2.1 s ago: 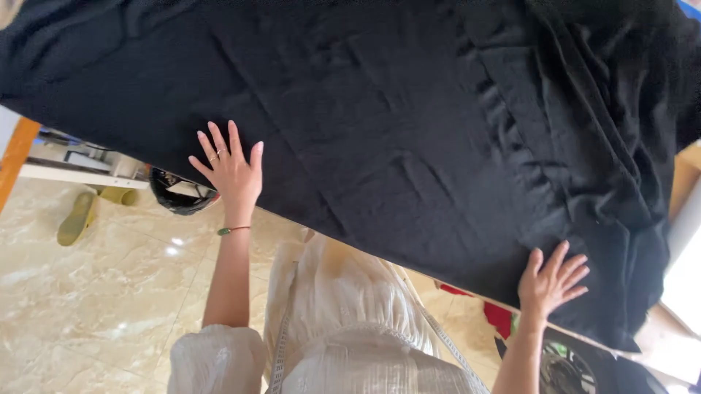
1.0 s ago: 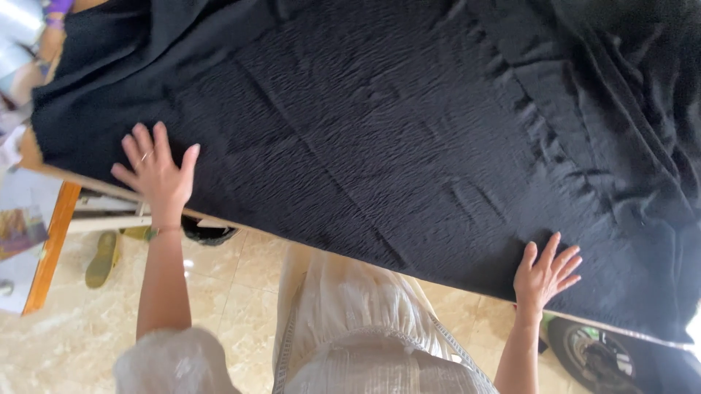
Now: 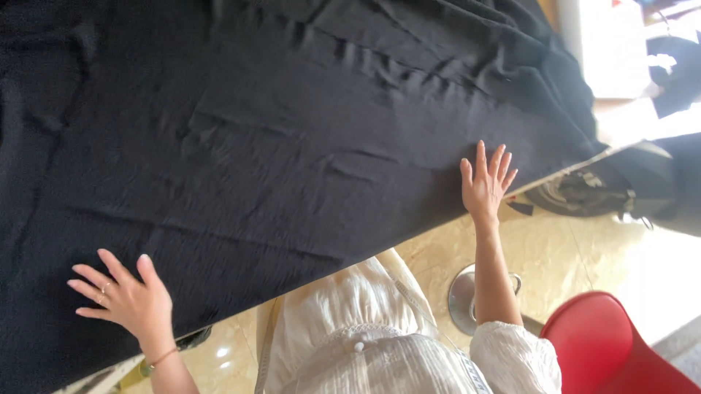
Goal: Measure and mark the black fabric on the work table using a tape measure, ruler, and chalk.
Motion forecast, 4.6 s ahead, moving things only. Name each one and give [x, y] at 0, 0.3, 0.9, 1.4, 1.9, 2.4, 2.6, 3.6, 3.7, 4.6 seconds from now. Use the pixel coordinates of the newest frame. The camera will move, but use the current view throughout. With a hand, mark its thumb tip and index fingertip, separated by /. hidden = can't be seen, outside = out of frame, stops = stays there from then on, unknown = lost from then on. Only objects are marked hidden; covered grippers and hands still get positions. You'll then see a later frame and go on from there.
white tailor's chalk: hidden hidden hidden hidden hidden hidden hidden [528, 71] [545, 64] [486, 197]
left hand: [143, 258]/[99, 253] [323, 210]/[305, 179] [445, 181]/[431, 150] [446, 181]/[430, 151] [450, 176]/[435, 144] [437, 170]/[416, 142] [442, 166]/[427, 134] [469, 205]/[465, 181] [472, 204]/[467, 183] [472, 215]/[476, 198]
right hand: [465, 162]/[481, 143] [483, 154]/[501, 134] [543, 109]/[561, 82] [516, 86]/[512, 73] outside outside outside [525, 74]/[536, 70] [546, 64]/[553, 66] [489, 203]/[483, 199]

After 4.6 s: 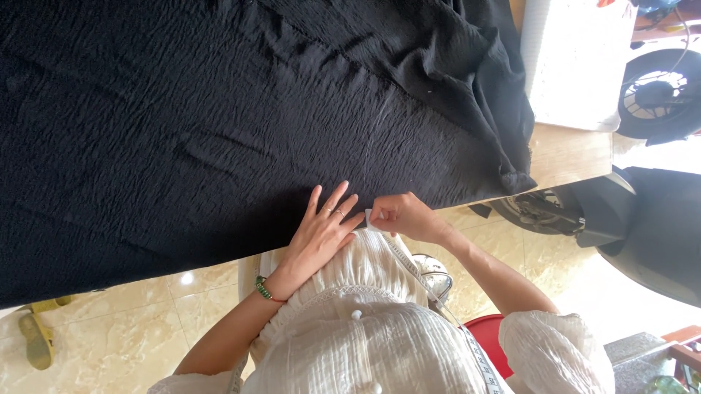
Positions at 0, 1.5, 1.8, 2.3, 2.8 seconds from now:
white tailor's chalk: [372, 219] [382, 123] [394, 110] [384, 151] [372, 200]
left hand: [354, 236]/[363, 217] [367, 201]/[362, 173] [368, 195]/[362, 167] [356, 189]/[360, 167] [356, 204]/[359, 182]
right hand: [373, 227]/[370, 220] [387, 121]/[384, 120] [401, 109]/[400, 109] [388, 151]/[390, 137] [369, 199]/[374, 201]

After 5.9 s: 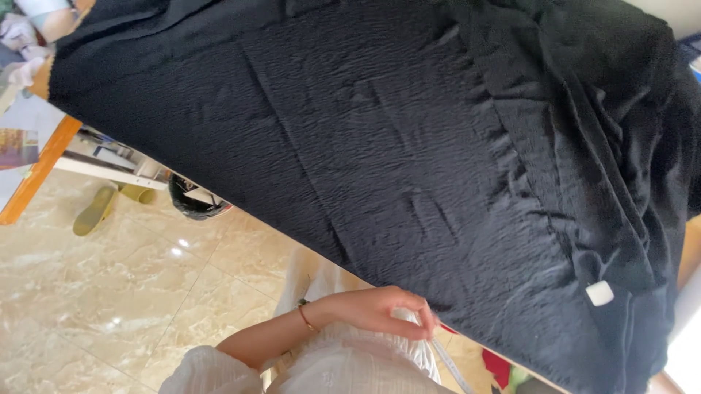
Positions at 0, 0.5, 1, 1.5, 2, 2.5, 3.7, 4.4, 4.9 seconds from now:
white tape measure: [447, 359] [419, 351] outside [504, 385] [525, 303] [510, 176] [484, 146] [515, 126] [518, 123]
left hand: [425, 332]/[426, 337] [413, 363]/[428, 375] [447, 351]/[452, 366] [478, 384]/[503, 362] [470, 230]/[466, 234] [433, 67]/[430, 68] unknown

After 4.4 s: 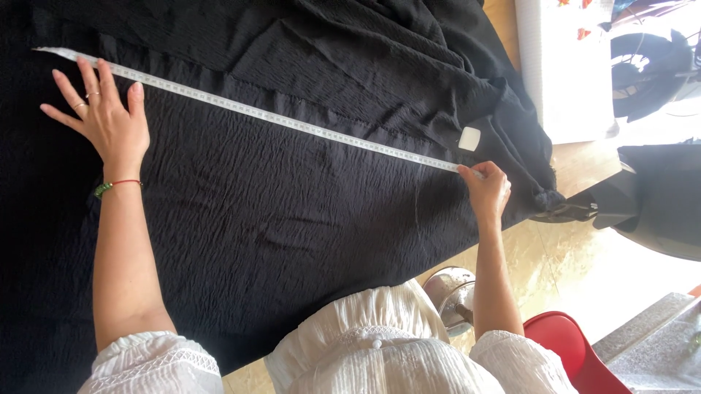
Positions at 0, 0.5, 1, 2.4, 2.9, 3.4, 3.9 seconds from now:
white tape measure: [263, 115] [264, 108] [278, 110] [258, 106] [265, 104] stops
left hand: [136, 84]/[100, 59] [137, 71]/[101, 47] [142, 70]/[99, 43] [111, 66]/[73, 45] [119, 65]/[82, 41] [117, 67]/[85, 44] [122, 68]/[87, 46]

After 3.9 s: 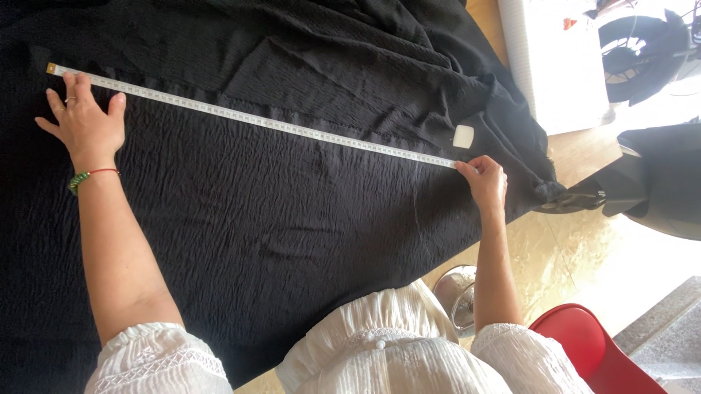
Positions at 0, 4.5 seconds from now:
white tape measure: [257, 120] outside
left hand: [119, 95]/[85, 77] [269, 343]/[274, 336]
right hand: [458, 163]/[467, 172] [491, 228]/[477, 217]

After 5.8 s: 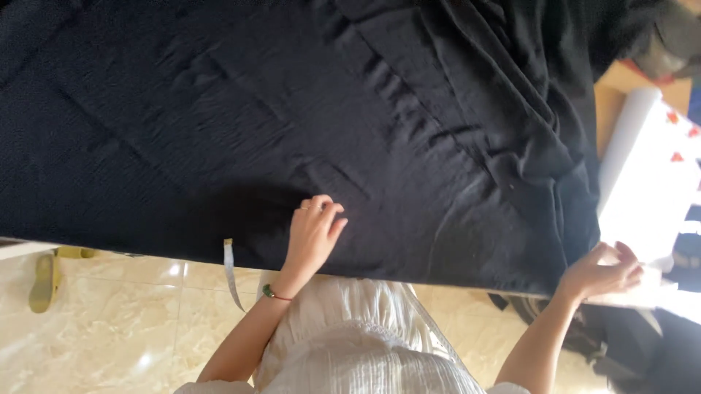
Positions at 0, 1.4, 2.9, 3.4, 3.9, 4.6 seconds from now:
black fabric: [318, 126] [316, 48] [329, 89] [340, 111] [331, 98] [342, 129]
left hand: [344, 218]/[339, 211] outside outside outside unknown
right hand: [609, 246]/[612, 242] [510, 210]/[516, 210] [539, 269]/[551, 259] [513, 236]/[536, 237] [512, 246]/[531, 245] [531, 253]/[540, 233]

